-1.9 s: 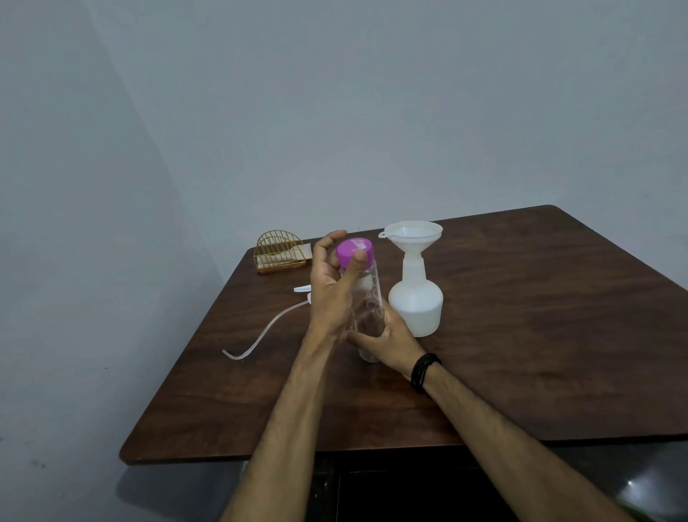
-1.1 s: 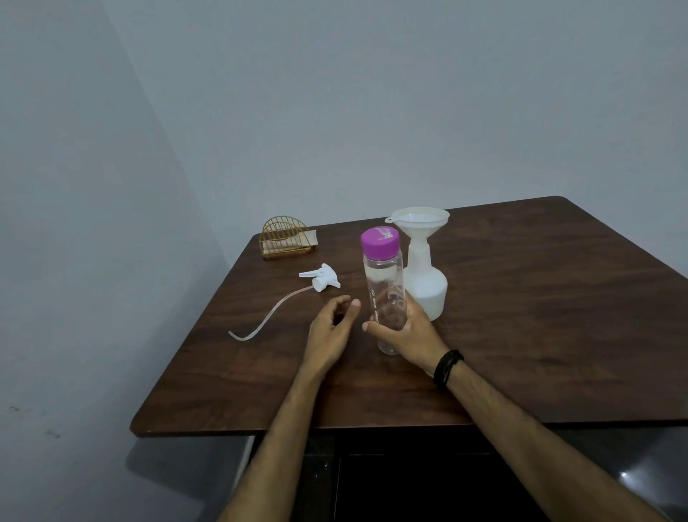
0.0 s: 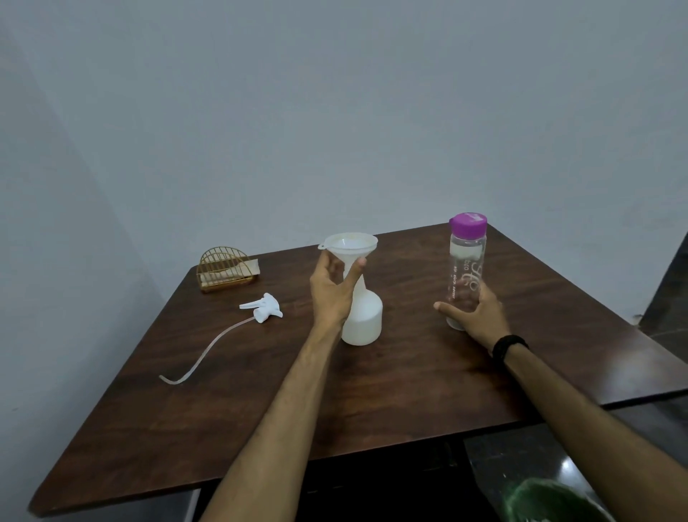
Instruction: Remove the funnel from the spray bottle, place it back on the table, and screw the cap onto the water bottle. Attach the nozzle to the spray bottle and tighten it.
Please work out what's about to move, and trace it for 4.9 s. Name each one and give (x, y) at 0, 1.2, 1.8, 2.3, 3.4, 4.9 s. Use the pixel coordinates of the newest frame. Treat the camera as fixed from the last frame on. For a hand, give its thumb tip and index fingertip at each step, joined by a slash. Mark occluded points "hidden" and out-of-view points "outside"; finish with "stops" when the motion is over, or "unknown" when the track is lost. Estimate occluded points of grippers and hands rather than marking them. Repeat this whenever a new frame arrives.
clear water bottle: (466, 277) (490, 226) (471, 202) stops
purple bottle cap: (469, 225) (497, 183) (475, 165) stops
white plastic funnel: (350, 246) (440, 274) (432, 233) (427, 231) stops
white spray nozzle with tube: (264, 308) (264, 308) (264, 308) (264, 308) (264, 302) (277, 77)
left hand: (364, 259)/(349, 246) (460, 282)/(424, 265) (445, 239)/(421, 230) (445, 248)/(411, 231) (286, 319)/(285, 306) (299, 75)/(299, 80)
right hand: (435, 307)/(454, 287) (465, 248)/(488, 237) (455, 222)/(472, 211) (456, 221)/(489, 213) (376, 294)/(387, 282) (350, 214)/(349, 215)

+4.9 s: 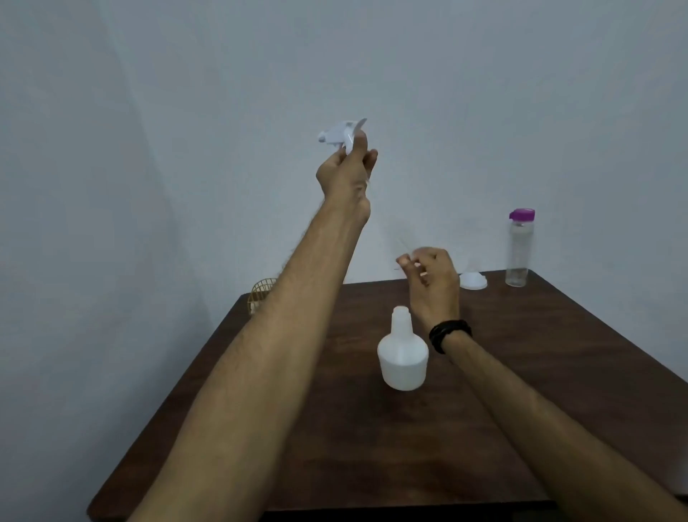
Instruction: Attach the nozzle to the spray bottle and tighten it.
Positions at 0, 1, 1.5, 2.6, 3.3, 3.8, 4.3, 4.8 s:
white spray nozzle with tube: (344, 136) (347, 182) (388, 280) (388, 291) stops
left hand: (370, 138)/(369, 143) (371, 194)/(371, 197) (407, 296)/(405, 296) (403, 308)/(396, 304) (414, 308)/(396, 301) (397, 303)/(405, 303) (404, 304)/(401, 299) (395, 307)/(403, 303)
right hand: (404, 259)/(403, 260) (396, 294)/(396, 308) (387, 333)/(391, 320) (394, 339)/(392, 325) (392, 348)/(394, 329) stops

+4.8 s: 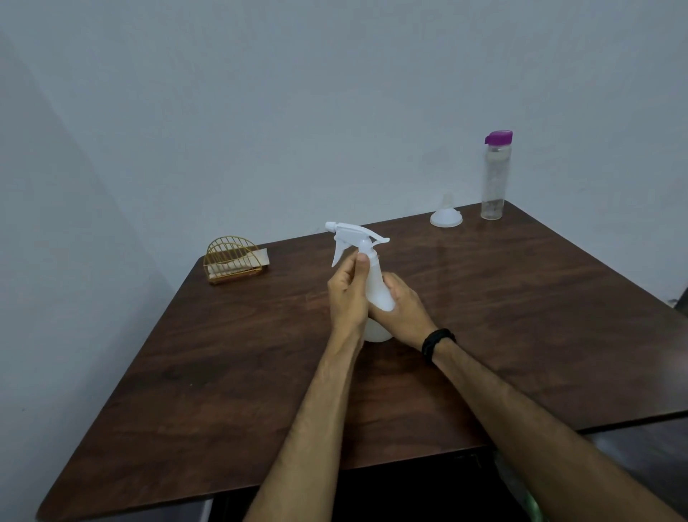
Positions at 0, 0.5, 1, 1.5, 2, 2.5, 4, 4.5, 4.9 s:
white spray bottle: (380, 301) (379, 300) (376, 299) (375, 309) (377, 313) (381, 320) (474, 349) (429, 290) (400, 236)
white spray nozzle with tube: (355, 236) (355, 236) (354, 236) (354, 242) (355, 245) (355, 251) (403, 287) (389, 228) (384, 186)
left hand: (363, 256)/(372, 251) (369, 254)/(378, 257) (362, 257)/(374, 256) (370, 263)/(379, 266) (369, 271)/(375, 267) (415, 345)/(376, 296) (503, 342)/(471, 328) (466, 299)/(418, 282) (425, 246)/(384, 230)
right hand: (358, 300)/(366, 283) (360, 298)/(365, 281) (356, 299)/(364, 284) (358, 306)/(359, 287) (357, 312)/(369, 280) (337, 289)/(337, 266) (392, 305)/(414, 317) (423, 232)/(404, 259) (425, 260)/(419, 245)

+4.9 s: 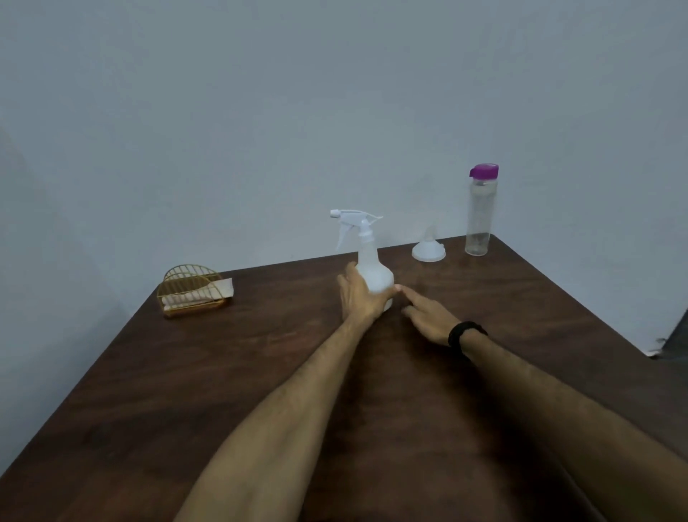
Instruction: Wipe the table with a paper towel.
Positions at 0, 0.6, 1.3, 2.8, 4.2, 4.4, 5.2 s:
white spray bottle: (374, 274) (382, 241) (378, 245) stops
white spray nozzle with tube: (356, 221) (368, 198) stops
white paper towel: (217, 290) (217, 290) (217, 290) (224, 253) (313, 336) (297, 341) (269, 356)
left hand: (401, 287)/(358, 266) (399, 255)/(367, 235) (270, 320)/(254, 305) (251, 323)/(236, 310) (248, 364)/(233, 346) stops
right hand: (401, 303)/(396, 284) (380, 286)/(396, 266) (295, 314)/(305, 286) (240, 218)/(238, 221) (323, 324)/(314, 320) (300, 347)/(299, 338) (274, 355)/(272, 351)

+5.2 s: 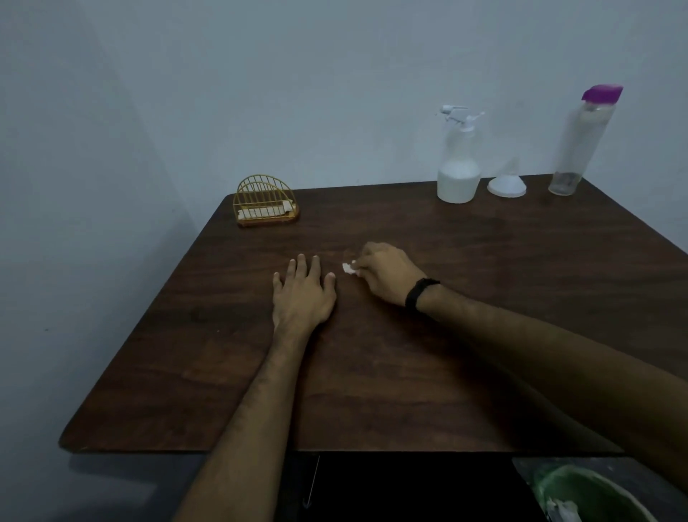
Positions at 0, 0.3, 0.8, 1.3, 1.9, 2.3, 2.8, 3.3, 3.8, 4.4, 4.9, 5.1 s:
white paper towel: (351, 268) (376, 262) (370, 310) (349, 298) (385, 263) (415, 324) (465, 327) (414, 316) (326, 270) (331, 268) (391, 294) (476, 275)
left hand: (330, 273)/(313, 255) (329, 273)/(313, 255) (330, 273)/(313, 255) (324, 274)/(313, 254) (322, 275)/(313, 254) (331, 275)/(314, 256) (341, 280)/(317, 260) (341, 279)/(317, 258) (333, 279)/(313, 258) (328, 279)/(311, 258) (346, 277)/(331, 256) (395, 293)/(383, 267)
right hand: (357, 267)/(353, 264) (375, 254)/(369, 244) (376, 308)/(356, 303) (351, 294)/(340, 292) (389, 264)/(380, 259) (418, 320)/(403, 323) (469, 332)/(454, 330) (421, 320)/(405, 317) (333, 276)/(324, 276) (332, 267)/(324, 266) (391, 288)/(382, 287) (474, 274)/(464, 270)

